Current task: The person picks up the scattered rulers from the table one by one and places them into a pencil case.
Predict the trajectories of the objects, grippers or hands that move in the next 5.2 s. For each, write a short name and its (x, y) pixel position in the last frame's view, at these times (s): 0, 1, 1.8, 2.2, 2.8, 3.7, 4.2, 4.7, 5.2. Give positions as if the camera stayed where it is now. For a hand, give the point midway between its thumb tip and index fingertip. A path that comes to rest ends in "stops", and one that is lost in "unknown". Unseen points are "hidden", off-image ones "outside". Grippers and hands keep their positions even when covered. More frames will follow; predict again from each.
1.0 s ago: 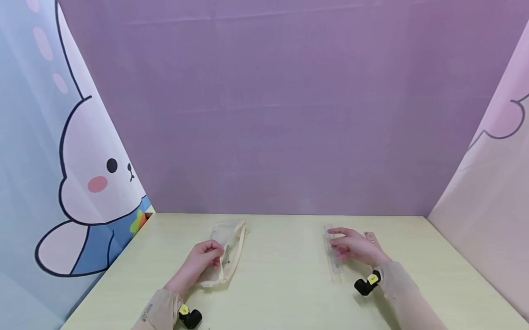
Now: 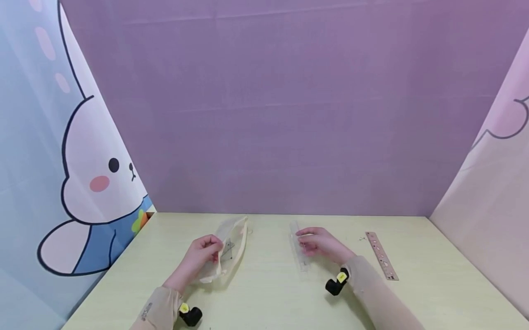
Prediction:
clear plastic ruler: (299, 246) (273, 247) (256, 251) (249, 251) (240, 252) (232, 253) hidden hidden hidden
right hand: (296, 239) (271, 241) (256, 244) (249, 244) (240, 243) (232, 248) (234, 250) (284, 236) (349, 226)

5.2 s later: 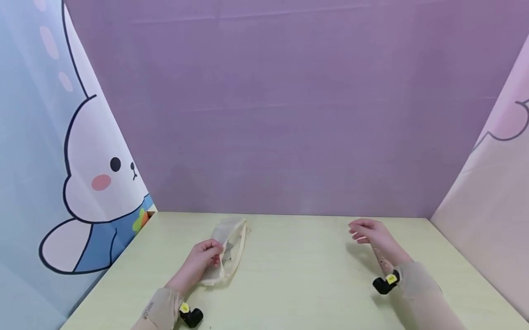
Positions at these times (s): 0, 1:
right hand: (350, 226) (374, 237)

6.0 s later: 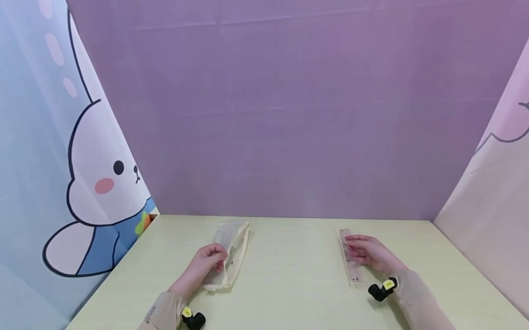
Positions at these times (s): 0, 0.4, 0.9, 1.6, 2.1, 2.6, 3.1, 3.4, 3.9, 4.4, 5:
pink patterned ruler: (350, 256) (346, 255) (339, 255) (334, 255) (331, 257) (324, 258) (318, 258) (314, 258) (309, 258) (305, 257) (296, 256)
right hand: (346, 242) (341, 243) (334, 242) (329, 242) (325, 244) (319, 245) (313, 245) (308, 245) (303, 244) (299, 243) (292, 244)

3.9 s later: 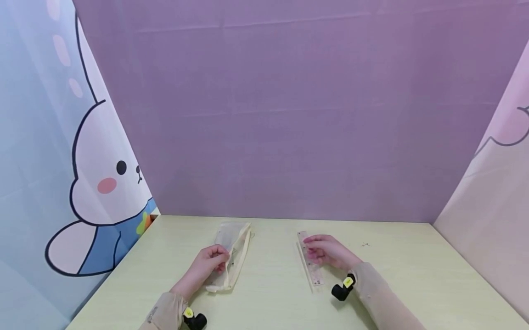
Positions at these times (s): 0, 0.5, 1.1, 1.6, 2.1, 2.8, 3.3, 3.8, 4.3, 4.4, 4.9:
pink patterned ruler: (310, 259) (306, 258) (297, 257) (289, 258) (285, 259) (275, 258) (267, 259) (258, 259) (250, 255) (248, 254) (243, 253)
right hand: (304, 246) (299, 245) (293, 245) (286, 246) (283, 247) (273, 249) (266, 252) (257, 251) (250, 249) (249, 249) (245, 245)

